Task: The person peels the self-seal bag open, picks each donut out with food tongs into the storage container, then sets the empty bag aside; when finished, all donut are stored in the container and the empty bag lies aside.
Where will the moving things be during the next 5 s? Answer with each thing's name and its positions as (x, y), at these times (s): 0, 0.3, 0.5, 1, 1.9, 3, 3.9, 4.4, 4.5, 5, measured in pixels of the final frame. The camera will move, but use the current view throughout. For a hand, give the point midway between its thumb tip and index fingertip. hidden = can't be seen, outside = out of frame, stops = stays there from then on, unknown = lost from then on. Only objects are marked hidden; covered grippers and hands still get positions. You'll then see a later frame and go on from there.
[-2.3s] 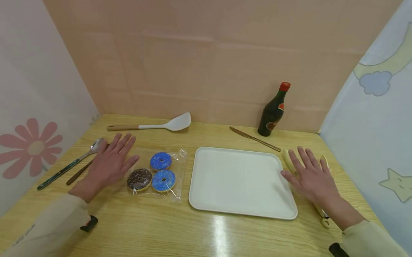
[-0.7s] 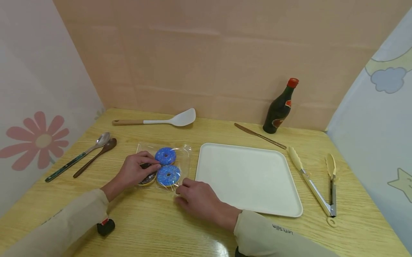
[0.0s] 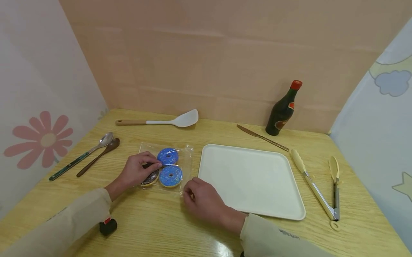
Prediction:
right hand: (188, 196) (197, 196) (201, 197) (190, 183) (197, 174) (190, 160) (205, 159) (199, 178) stops

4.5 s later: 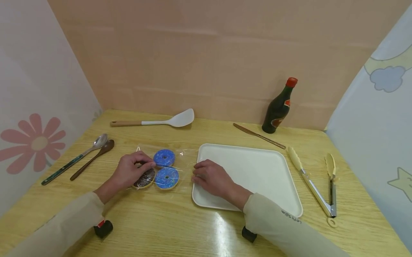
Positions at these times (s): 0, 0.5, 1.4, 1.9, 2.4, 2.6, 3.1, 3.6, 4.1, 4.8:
yellow-tipped metal food tongs: (321, 187) (321, 187) (321, 187) (321, 187) (321, 187) (321, 187) (321, 186) (321, 185) (308, 179) (251, 183)
right hand: (195, 179) (196, 178) (196, 177) (254, 175) (333, 189) (340, 193) (330, 192) (331, 190) (316, 191) (266, 190)

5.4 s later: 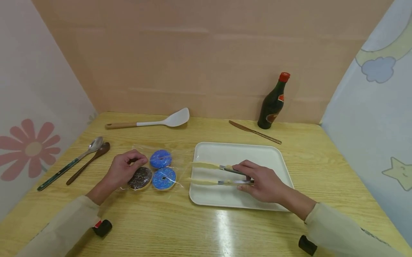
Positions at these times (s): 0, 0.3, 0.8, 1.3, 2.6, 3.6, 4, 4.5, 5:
yellow-tipped metal food tongs: (224, 176) (218, 175) (211, 174) (206, 174) (203, 178) (239, 179) (248, 177) (250, 176) (246, 177)
light blue sprinkled donut: (164, 179) (164, 179) (164, 179) (164, 179) (165, 177) (204, 164) (214, 161) stops
right hand: (238, 182) (231, 179) (224, 176) (219, 177) (219, 182) (255, 187) (263, 187) (265, 186) (260, 187)

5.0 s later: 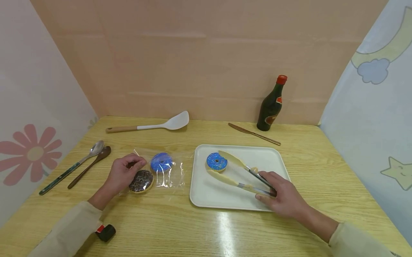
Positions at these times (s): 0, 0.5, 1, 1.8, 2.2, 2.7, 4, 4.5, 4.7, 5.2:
yellow-tipped metal food tongs: (245, 178) (226, 186) (213, 184) (195, 178) (193, 178) (193, 176) (236, 197) (270, 194) (275, 192) (277, 189)
dark blue sprinkled donut: (162, 163) (162, 163) (162, 163) (162, 163) (162, 163) (161, 163) (197, 175) (231, 164) (239, 162) (242, 161)
right hand: (260, 188) (242, 196) (228, 192) (211, 184) (207, 184) (206, 184) (252, 210) (286, 209) (292, 207) (293, 203)

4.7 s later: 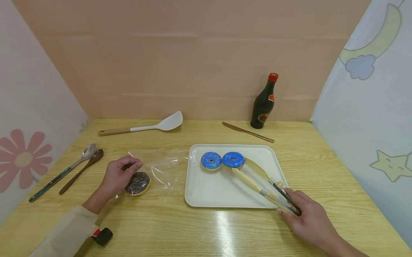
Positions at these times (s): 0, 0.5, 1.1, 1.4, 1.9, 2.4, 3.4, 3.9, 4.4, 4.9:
yellow-tipped metal food tongs: (269, 188) (271, 186) (272, 185) (260, 188) (227, 188) (201, 182) (179, 183) stops
right hand: (286, 203) (287, 199) (287, 198) (276, 201) (241, 198) (215, 191) (196, 186) (193, 183) (190, 183) (192, 187)

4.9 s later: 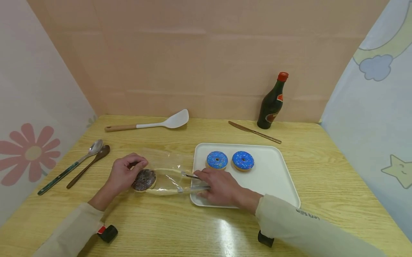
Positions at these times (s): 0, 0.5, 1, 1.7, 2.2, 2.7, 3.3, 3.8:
yellow-tipped metal food tongs: (183, 182) (198, 183) (218, 186) (242, 197) (269, 196) (294, 197) (307, 192) (310, 190)
chocolate sprinkled donut: (144, 180) (159, 176) (177, 172) (201, 178) (229, 169) (255, 165) (270, 162) (270, 162)
right hand: (198, 186) (214, 188) (234, 195) (258, 208) (285, 211) (312, 213) (327, 209) (328, 204)

